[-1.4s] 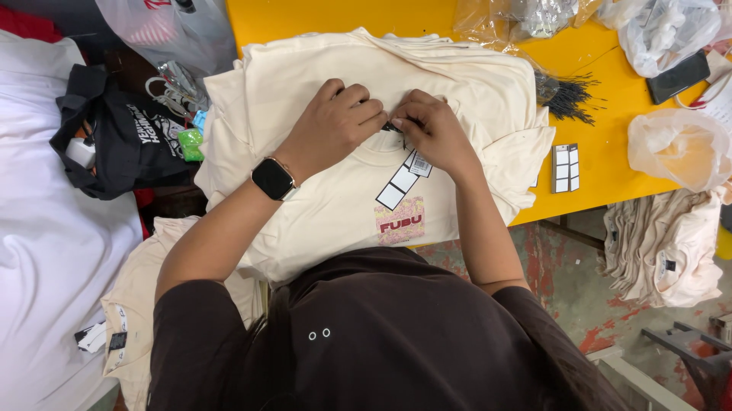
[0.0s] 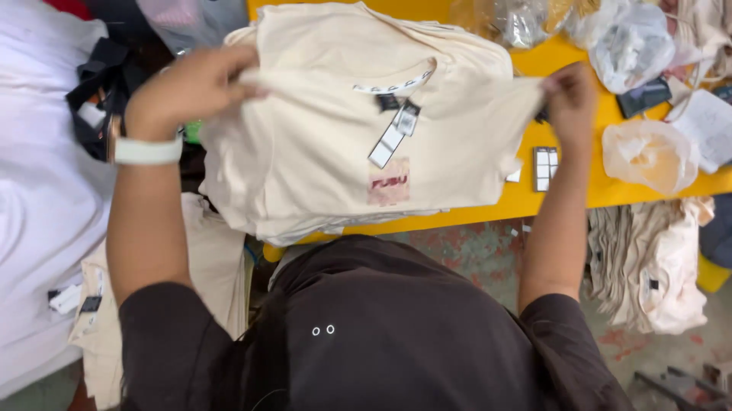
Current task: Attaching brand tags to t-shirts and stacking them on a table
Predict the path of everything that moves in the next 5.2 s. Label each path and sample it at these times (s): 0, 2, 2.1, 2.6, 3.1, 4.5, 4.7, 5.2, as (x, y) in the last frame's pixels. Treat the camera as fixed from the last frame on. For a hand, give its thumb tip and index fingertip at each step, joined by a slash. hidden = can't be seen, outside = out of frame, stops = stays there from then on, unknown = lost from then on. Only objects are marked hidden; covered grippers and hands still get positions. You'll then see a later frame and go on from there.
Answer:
cream FUBU t-shirt: (372, 154) (393, 226) (321, 276) (185, 353) (319, 354) (318, 335) (363, 340) (255, 369)
black and white hang tags: (395, 134) hidden hidden hidden (351, 387) hidden hidden hidden
left hand: (267, 95)/(241, 84) (144, 341)/(132, 355) outside outside outside outside outside outside
right hand: (547, 81)/(554, 81) outside/(645, 7) (496, 38)/(510, 24) (333, 240)/(318, 236) (342, 267)/(329, 258) (346, 256)/(332, 267) (337, 267)/(327, 275) (229, 238)/(216, 234)

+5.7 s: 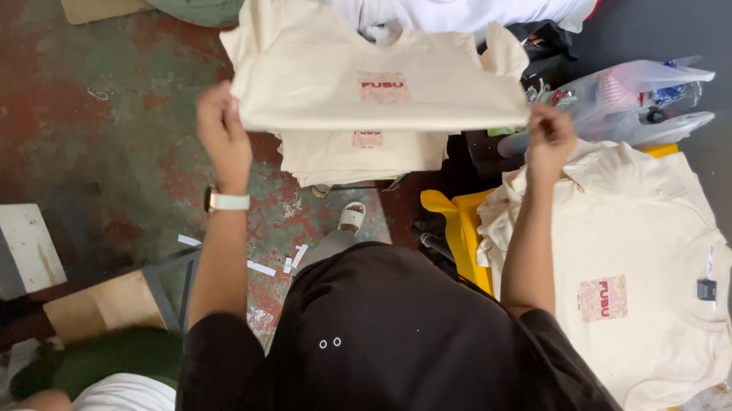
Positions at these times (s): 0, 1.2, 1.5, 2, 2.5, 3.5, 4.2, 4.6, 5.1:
cream FUBU t-shirt: (377, 80) (375, 97) stops
black and white hang tags: hidden hidden outside (542, 409) outside outside outside (658, 365) (692, 325)
left hand: (229, 102)/(228, 88) (553, 256)/(558, 257) (557, 365)/(559, 365) outside outside outside outside (691, 364)/(701, 361) (730, 332)/outside
right hand: (530, 121)/(532, 109) (519, 333)/(518, 325) outside outside outside outside outside outside outside

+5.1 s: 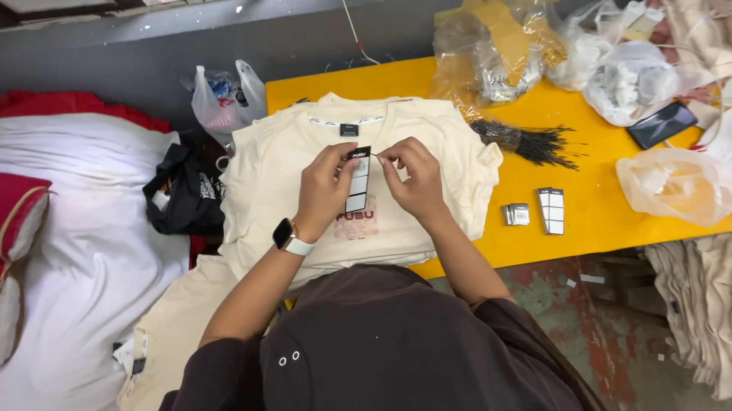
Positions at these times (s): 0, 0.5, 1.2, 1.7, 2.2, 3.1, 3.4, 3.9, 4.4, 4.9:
black and white hang tags: (358, 178) (343, 182) (354, 183) (328, 192) (360, 195) (373, 165) (382, 166) (347, 171) stops
thin black tag string: (376, 155) (353, 157) (360, 157) (366, 178) (367, 135) (362, 132) (342, 130) (329, 130) (329, 133) (333, 141)
left hand: (357, 160)/(357, 145) (343, 163)/(344, 151) (353, 170)/(347, 156) (365, 195)/(369, 199) (338, 146)/(339, 134) (368, 189)/(390, 188) (386, 193)/(396, 186) (330, 139)/(328, 138) (329, 140)/(329, 140) (303, 168)/(300, 174)
right hand: (382, 156)/(381, 155) (356, 155)/(354, 157) (362, 159)/(360, 150) (374, 179)/(371, 178) (373, 135)/(368, 125) (361, 139)/(358, 120) (339, 136)/(340, 127) (332, 126)/(327, 121) (329, 124)/(327, 128) (417, 134)/(422, 122)

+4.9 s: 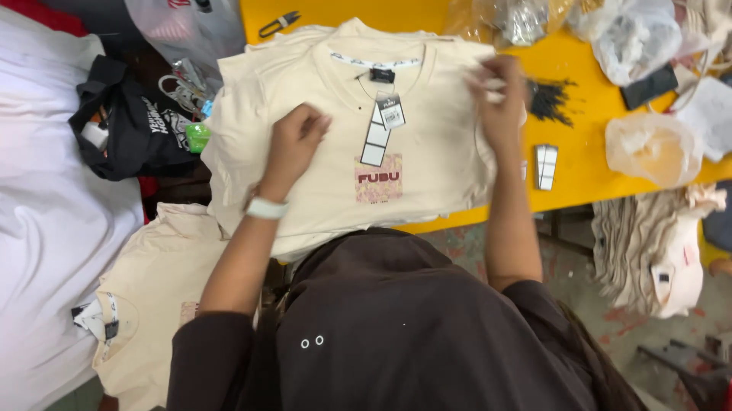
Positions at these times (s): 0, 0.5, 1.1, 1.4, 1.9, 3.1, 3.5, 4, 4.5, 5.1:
cream FUBU t-shirt: (372, 148) (365, 153) (397, 187) (360, 261) (288, 407) (223, 176) (353, 333) (207, 373) (176, 324) (213, 276)
black and white hang tags: (382, 129) (381, 126) (405, 189) hidden hidden hidden (328, 375) (223, 372) (70, 368) (114, 288)
left hand: (327, 119)/(321, 127) (220, 218)/(219, 214) (229, 260)/(233, 274) (140, 404)/outside outside unknown
right hand: (467, 88)/(476, 73) (498, 182)/(509, 181) (551, 151)/(557, 142) (543, 130)/(540, 127) (434, 251)/(437, 246) outside (397, 249)/(392, 255) (178, 231)/(170, 233) (226, 230)/(219, 240) (196, 185)/(196, 170)

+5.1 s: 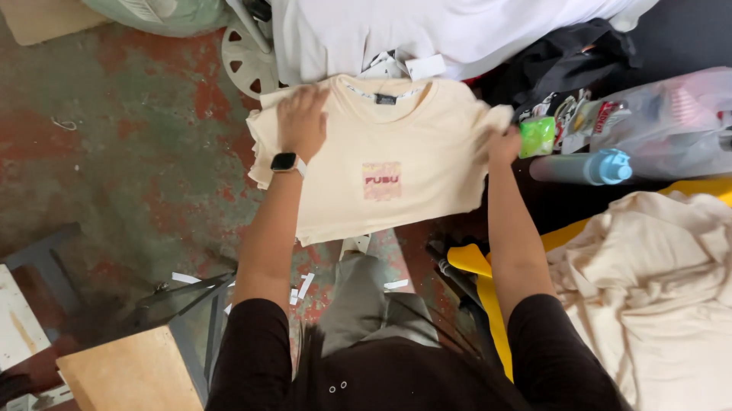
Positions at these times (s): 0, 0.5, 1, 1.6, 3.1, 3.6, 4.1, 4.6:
cream FUBU t-shirt: (383, 154) (380, 146) (375, 137) (370, 146) (373, 153) stops
cream FUBU t-shirt: (669, 308) (669, 308) (669, 308) (669, 308) (669, 308) (674, 346) (687, 366) (687, 366)
stack of tagged cream t-shirts: (380, 166) (380, 166) (373, 152) (371, 163) (362, 161) stops
left hand: (327, 114)/(329, 91) (311, 131)/(281, 95) (306, 183)/(266, 167) (295, 194)/(293, 180) (646, 327)/(684, 314) (651, 323)/(675, 313) outside outside
right hand: (494, 126)/(507, 124) (451, 123)/(464, 107) (465, 145)/(484, 150) (467, 159)/(459, 150) outside outside outside outside

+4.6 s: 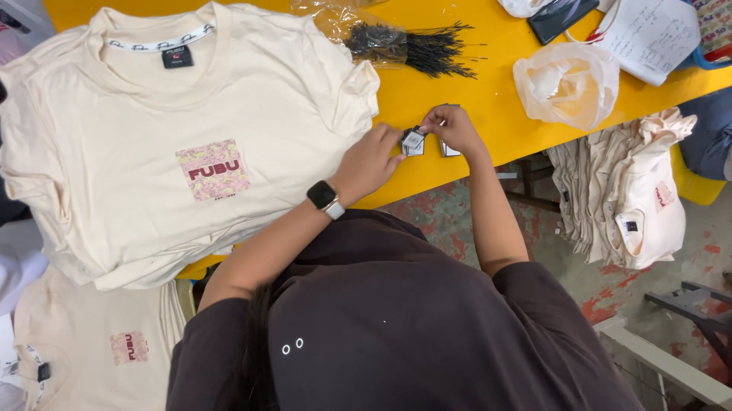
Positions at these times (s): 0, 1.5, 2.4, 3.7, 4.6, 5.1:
black and white hang tags: (413, 140) (426, 128) (355, 135) (230, 160) (178, 158) (223, 140)
thin black tag string: hidden hidden (519, 12) (191, 142) (183, 147) (194, 53)
left hand: (403, 154)/(400, 133) (419, 107)/(415, 104) (341, 107)/(342, 85) (173, 153)/(162, 137) (164, 160)/(176, 155) (175, 117)/(164, 99)
right hand: (421, 128)/(420, 125) (464, 58)/(464, 56) (513, 9)/(519, 12) (194, 142)/(190, 140) (200, 143)/(192, 139) (202, 48)/(206, 43)

